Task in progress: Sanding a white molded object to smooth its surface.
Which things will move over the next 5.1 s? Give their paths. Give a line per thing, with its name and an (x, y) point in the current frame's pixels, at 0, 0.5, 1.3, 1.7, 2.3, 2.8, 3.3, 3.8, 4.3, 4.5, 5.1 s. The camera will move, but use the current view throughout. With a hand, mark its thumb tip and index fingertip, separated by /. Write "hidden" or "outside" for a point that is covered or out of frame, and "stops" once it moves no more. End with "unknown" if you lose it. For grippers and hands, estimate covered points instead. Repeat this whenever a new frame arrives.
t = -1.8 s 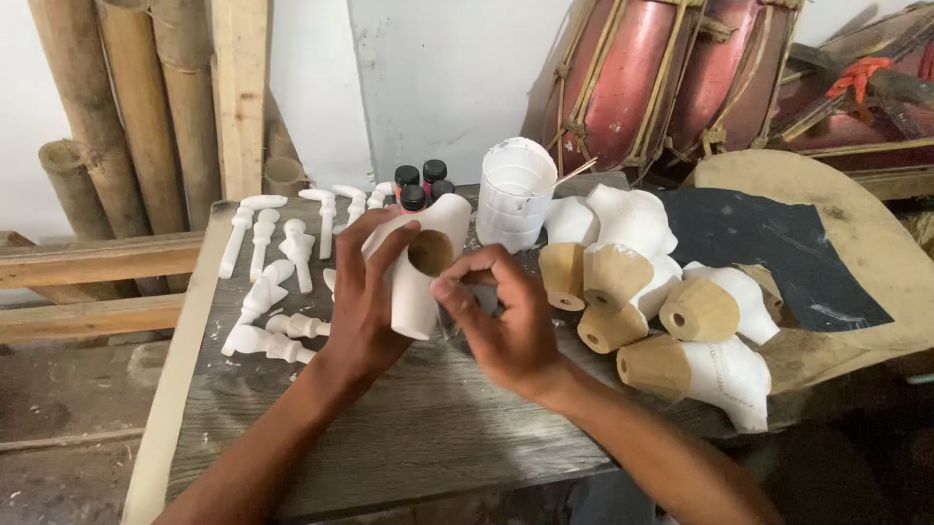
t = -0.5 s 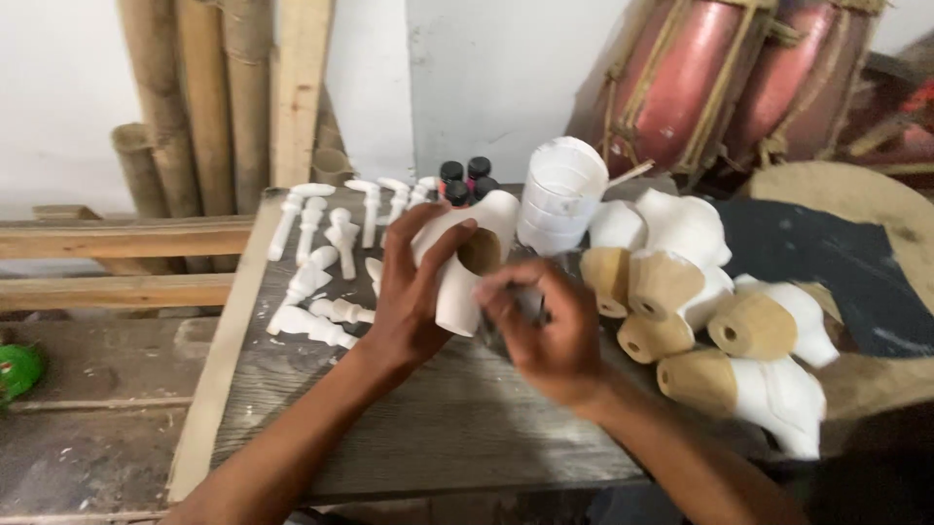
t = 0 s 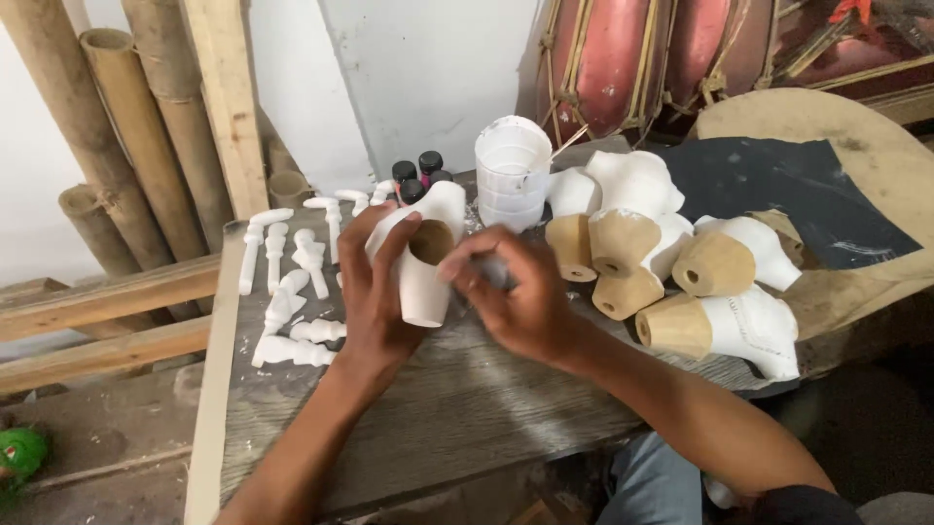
right hand: (443, 269)/(448, 266) (453, 251)/(459, 250) (443, 272)/(449, 267) (454, 257)/(457, 249) (453, 260)/(452, 255) (441, 275)/(447, 269) (453, 250)/(460, 246) (438, 282)/(441, 273) (450, 266)/(450, 259) stops

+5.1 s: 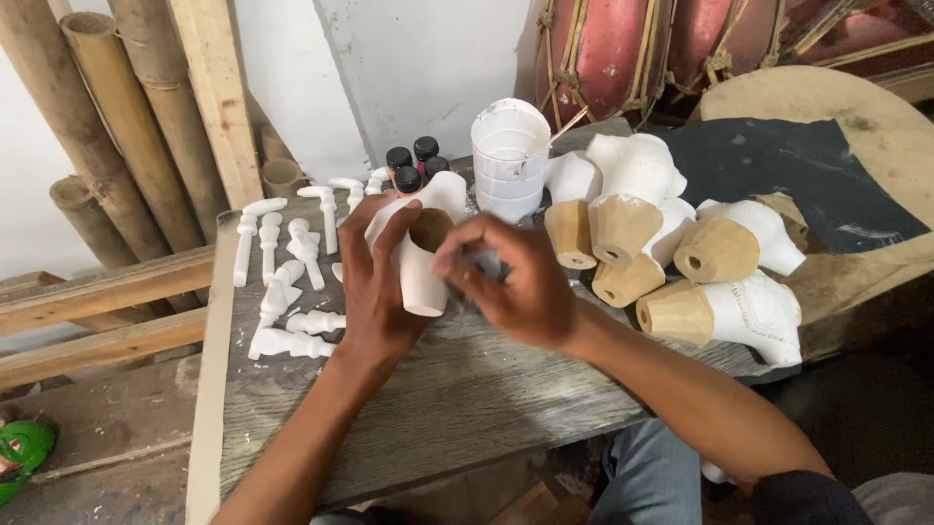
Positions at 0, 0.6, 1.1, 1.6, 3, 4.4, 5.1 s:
small folded gray sandpaper piece: (480, 265) (477, 282) (490, 263) (476, 284) (486, 268) (467, 277) (473, 280)
right hand: (442, 263)/(439, 255) (440, 283)/(436, 277) (452, 254)/(451, 255) (440, 275)/(440, 277) (451, 251)/(453, 260) (428, 262)/(441, 261) (430, 267)/(437, 268)

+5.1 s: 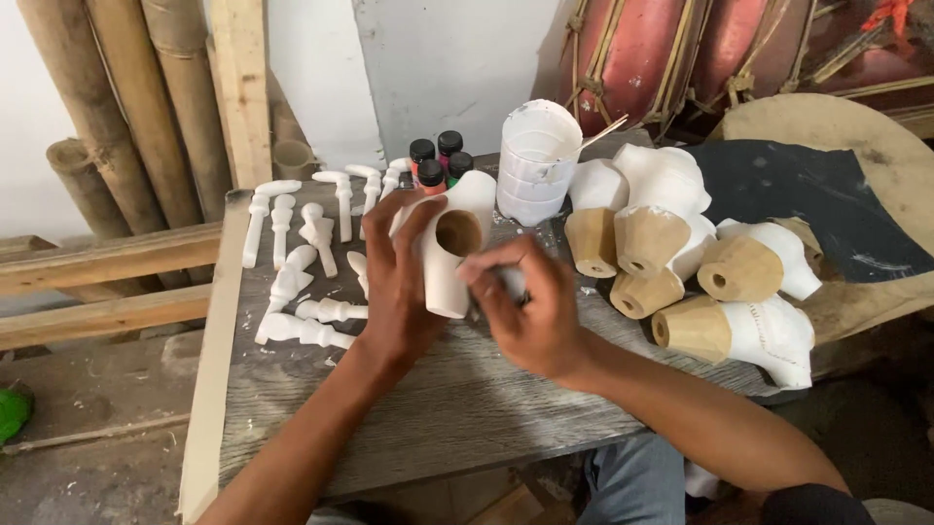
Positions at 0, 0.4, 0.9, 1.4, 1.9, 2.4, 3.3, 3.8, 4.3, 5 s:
white wooden puppet torso: (454, 245) (452, 247) (452, 253) (455, 254) (448, 250) (458, 251) (464, 244) (472, 251) (464, 249) (462, 244)
small folded gray sandpaper piece: (506, 283) (486, 308) (514, 284) (514, 286) (490, 312) (530, 256) (554, 213) (559, 218) (538, 238) (522, 240)
left hand: (467, 248)/(438, 202) (467, 285)/(440, 199) (461, 253)/(433, 208) (460, 251)/(440, 214) (474, 268)/(430, 202) (491, 267)/(446, 218) (494, 266)/(449, 203) (507, 275)/(461, 221) (496, 274)/(447, 216) (493, 273)/(447, 213)
right hand: (464, 267)/(470, 268) (451, 293)/(462, 292) (481, 262)/(481, 267) (473, 266)/(478, 274) (450, 301)/(453, 307) (503, 241)/(497, 244) (530, 195)/(526, 193) (544, 191)/(544, 196) (509, 224)/(504, 223) (484, 247)/(485, 235)

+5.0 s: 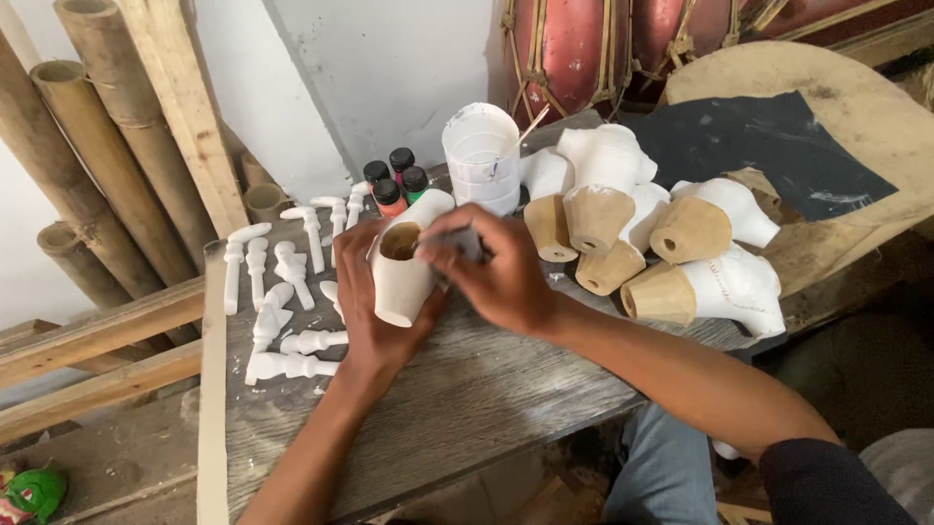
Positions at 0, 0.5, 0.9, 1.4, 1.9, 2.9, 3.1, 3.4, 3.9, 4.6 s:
white wooden puppet torso: (407, 257) (403, 260) (411, 260) (406, 254) (410, 265) (416, 269) (430, 276) (421, 273) (414, 270) (412, 270)
small folded gray sandpaper piece: (460, 244) (468, 245) (481, 214) (471, 226) (462, 245) (461, 288) (492, 220) (467, 294) (465, 286) (454, 309)
right hand: (423, 257)/(424, 245) (433, 241)/(428, 244) (454, 194)/(457, 203) (438, 207)/(442, 211) (425, 239)/(426, 240) (431, 278)/(424, 280) (454, 202)/(457, 205) (436, 287)/(426, 286) (431, 277)/(429, 279) (423, 300)/(413, 303)

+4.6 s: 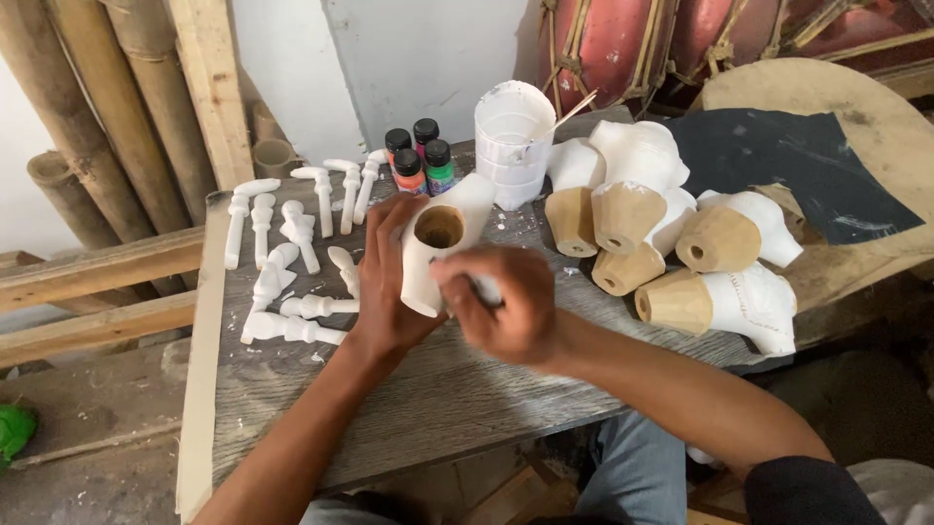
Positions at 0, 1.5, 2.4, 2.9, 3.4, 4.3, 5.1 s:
white wooden puppet torso: (439, 242) (426, 224) (420, 217) stops
small folded gray sandpaper piece: (482, 287) (488, 163) (498, 198) (419, 263) hidden hidden hidden
left hand: (456, 255)/(416, 201) (469, 235)/(403, 194) (473, 230)/(373, 160) (446, 235)/(391, 169) (456, 230)/(400, 187) (447, 236)/(397, 179) (447, 230)/(399, 179)
right hand: (451, 274)/(440, 276) (496, 170)/(475, 184) (488, 201)/(518, 150) (443, 280)/(430, 301) (468, 225)/(430, 242) (448, 296)/(418, 310) (437, 288)/(415, 299)

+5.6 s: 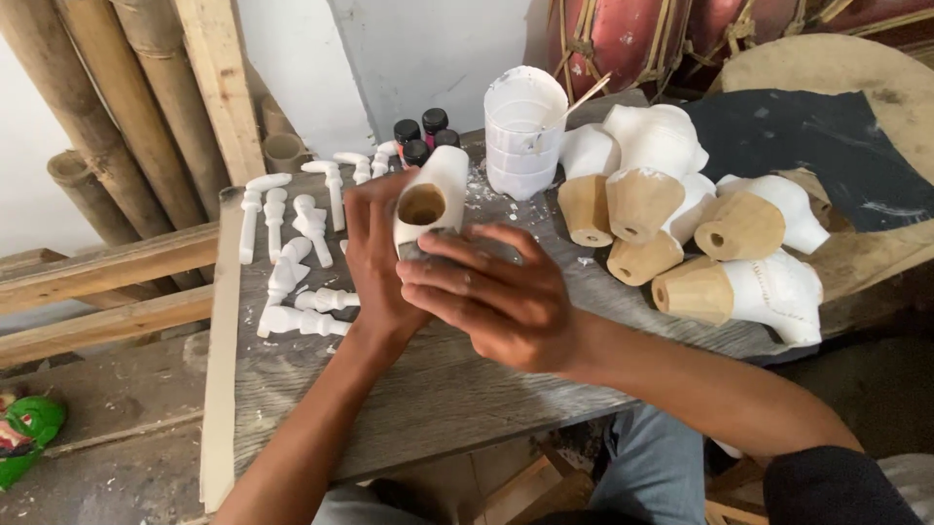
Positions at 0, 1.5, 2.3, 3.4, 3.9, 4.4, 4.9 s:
small folded gray sandpaper piece: (425, 245) (442, 208) hidden hidden hidden hidden hidden
left hand: (435, 218)/(410, 178) (459, 239)/(416, 178) (441, 227)/(423, 177) (446, 245)/(423, 184) (461, 242)/(419, 178) (465, 238)/(416, 174) (456, 234)/(413, 178)
right hand: (436, 299)/(405, 298) (466, 238)/(420, 238) (458, 253)/(415, 258) (467, 237)/(432, 248) (492, 200)/(449, 197) (493, 186)/(453, 181) (484, 213)/(448, 212)

